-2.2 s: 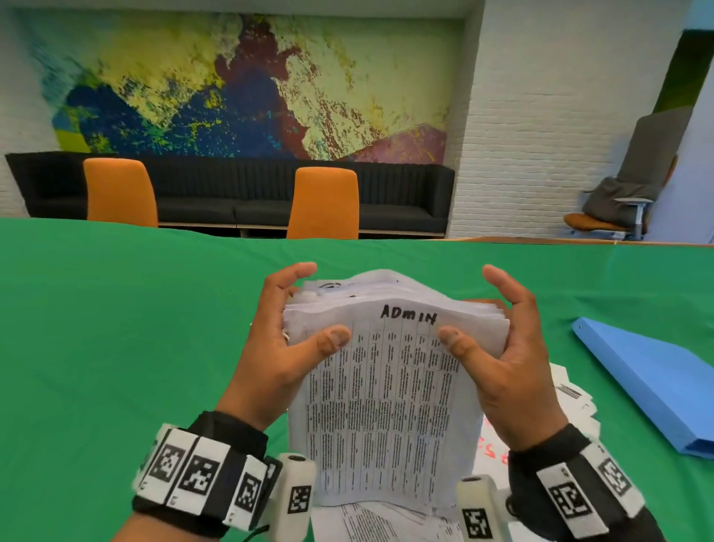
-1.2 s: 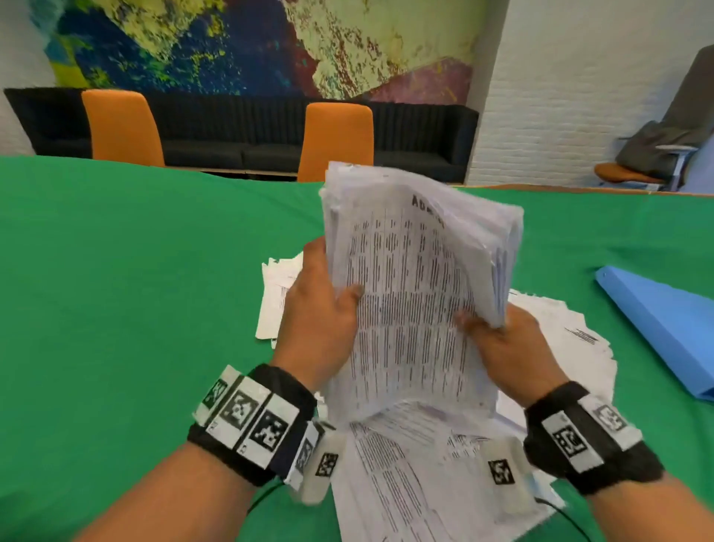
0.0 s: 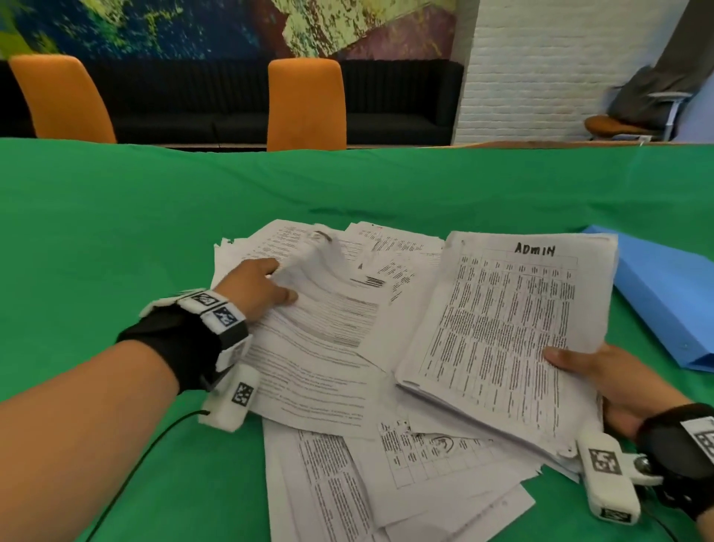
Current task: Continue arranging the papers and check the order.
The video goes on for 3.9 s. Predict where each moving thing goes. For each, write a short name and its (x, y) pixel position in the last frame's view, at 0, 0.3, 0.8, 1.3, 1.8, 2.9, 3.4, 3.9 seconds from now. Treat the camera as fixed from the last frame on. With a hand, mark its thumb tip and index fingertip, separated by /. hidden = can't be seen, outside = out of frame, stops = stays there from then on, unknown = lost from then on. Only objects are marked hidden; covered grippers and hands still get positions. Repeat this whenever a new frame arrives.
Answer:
thick paper stack marked ADMIN: (508, 341) (509, 342) (508, 337) (496, 321) (374, 263) (331, 358) (331, 299) (335, 321)
text sheets marked H.R.: (318, 335) (228, 277) (310, 267) (315, 282) (235, 249) hidden hidden hidden
left hand: (298, 294)/(284, 274) (192, 260)/(195, 251) (264, 239)/(253, 246) (277, 271)/(275, 258) (254, 256)/(254, 207) (271, 334)/(263, 284) (256, 284)/(248, 246) (291, 317)/(283, 292)
right hand: (544, 357)/(536, 341) (551, 360)/(537, 339) (527, 359)/(530, 351) (520, 334)/(515, 319) (428, 262)/(416, 242) (370, 348)/(367, 321) (386, 300)/(374, 292) (377, 332)/(373, 325)

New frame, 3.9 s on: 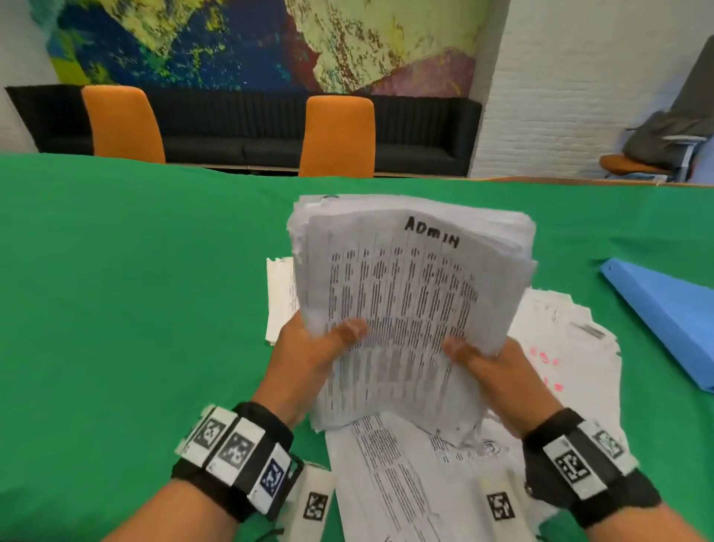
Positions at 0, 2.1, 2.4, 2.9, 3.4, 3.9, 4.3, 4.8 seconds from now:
thick paper stack marked ADMIN: (404, 326) hidden (400, 324) (389, 321) (399, 335) (398, 340) (497, 256) (565, 369)
thin bunch of sheets marked Admin: (402, 481) (402, 481) (402, 481) (402, 481) (402, 481) (402, 481) (402, 481) (425, 495)

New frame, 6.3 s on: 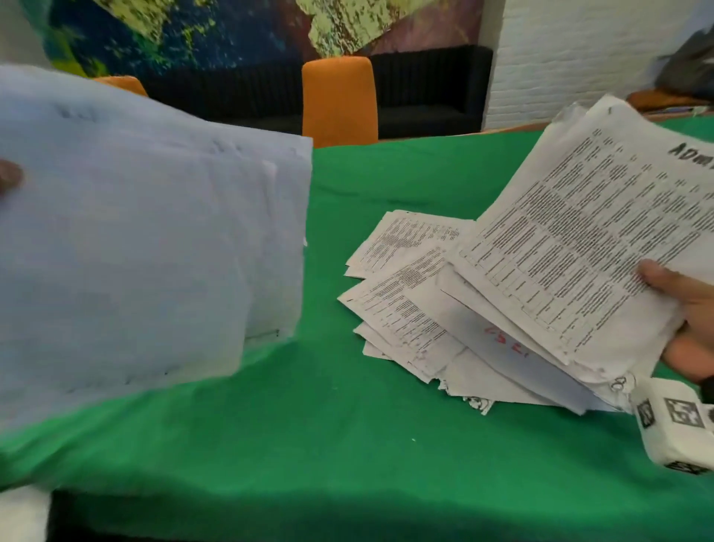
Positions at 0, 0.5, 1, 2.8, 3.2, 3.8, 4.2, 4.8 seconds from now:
thick paper stack marked ADMIN: hidden hidden (551, 291) (468, 171) (435, 220) (407, 234) (401, 286) (502, 304)
printed sheets with rows of text: (407, 313) (316, 331) (333, 364) (315, 294) hidden hidden hidden hidden
H.R. letter with black bar: hidden hidden (257, 453) (257, 453) (257, 453) (257, 453) (257, 453) (297, 403)
left hand: outside (433, 347)/(414, 315) (320, 341)/(290, 305) (316, 278)/(323, 278) (346, 242)/(352, 217) (346, 242)/(360, 217) (344, 290)/(350, 256) (296, 366)/(266, 334)

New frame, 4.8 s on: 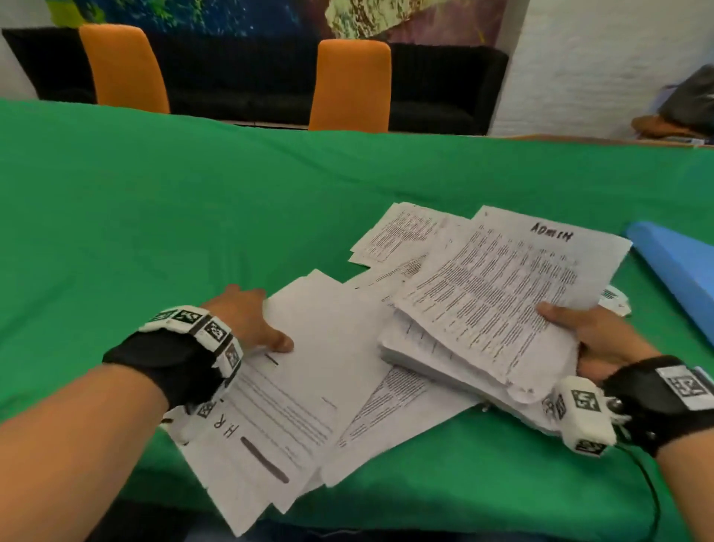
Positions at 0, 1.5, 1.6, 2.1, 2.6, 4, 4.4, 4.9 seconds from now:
thick paper stack marked ADMIN: (508, 307) (489, 288) (430, 355) (407, 371) (410, 249) (425, 251) (418, 264) (474, 260)
H.R. letter with black bar: (296, 386) (327, 416) (284, 417) (285, 354) hidden hidden hidden hidden
left hand: (294, 348)/(264, 313) (296, 289)/(305, 272) (262, 310)/(255, 314) (297, 302)/(311, 303) (328, 219)/(331, 177) (347, 116)/(286, 56) (367, 250)/(322, 191) (265, 261)/(266, 235)
right hand: (540, 311)/(529, 284) (539, 296)/(512, 276) (473, 338)/(451, 313) (458, 356)/(442, 329) (464, 255)/(472, 211) (464, 302)/(452, 259) (466, 263)/(455, 258) (507, 251)/(505, 240)

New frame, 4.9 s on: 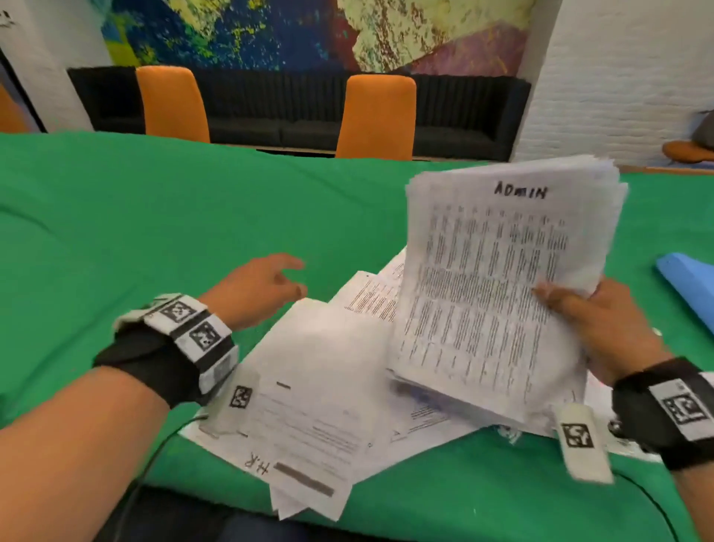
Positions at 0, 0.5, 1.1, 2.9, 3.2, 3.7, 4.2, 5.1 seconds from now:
thick paper stack marked ADMIN: (502, 293) (507, 341) (516, 339) (524, 352) (511, 308) (424, 379) (434, 357) (453, 302)
H.R. letter with black bar: (318, 402) (318, 387) (369, 339) (309, 418) (292, 420) (288, 444) (290, 387) hidden
left hand: (303, 288)/(304, 262) (277, 366)/(269, 353) (343, 315)/(328, 297) (311, 340)/(281, 294) (287, 347)/(277, 319) (328, 343)/(307, 314) (313, 298)/(317, 299) (377, 265)/(383, 220)
right hand: (535, 285)/(533, 274) (542, 342)/(535, 323) (553, 344)/(546, 322) (569, 354)/(548, 322) (578, 343)/(558, 314) (472, 370)/(455, 349) (490, 352)/(469, 324) (494, 310)/(495, 275)

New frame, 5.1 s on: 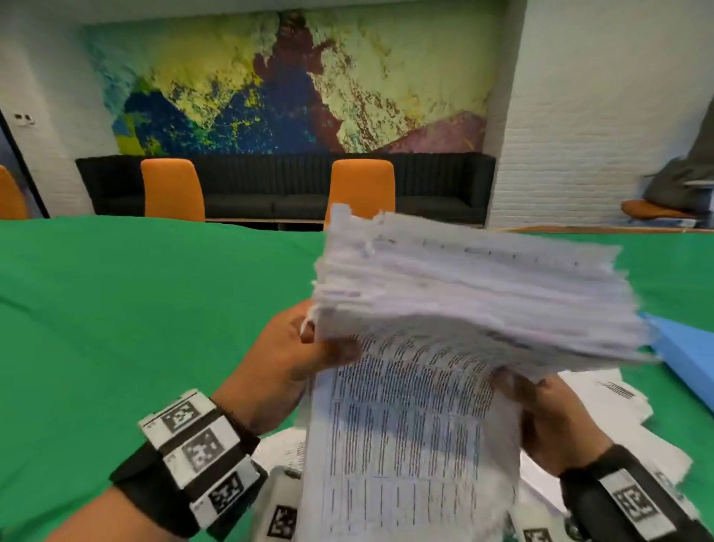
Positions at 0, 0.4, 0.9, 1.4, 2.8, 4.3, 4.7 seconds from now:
thick paper stack marked ADMIN: (435, 386) (428, 329) (428, 386) (420, 383) (423, 401) (513, 363) (533, 396)
sheets printed with a table: (389, 527) (389, 527) (389, 527) (389, 527) (389, 527) (374, 506) (365, 497)
left hand: (360, 355)/(364, 310) (361, 307)/(360, 284) (369, 355)/(341, 315) (365, 368)/(349, 337) (376, 334)/(352, 252) (344, 453)/(325, 405) (334, 430)/(328, 418)
right hand: (475, 391)/(473, 355) (482, 336)/(465, 334) (466, 401)/(458, 377) (460, 412)/(455, 379) (498, 313)/(496, 303) (539, 390)/(534, 369) (561, 424)/(555, 397)

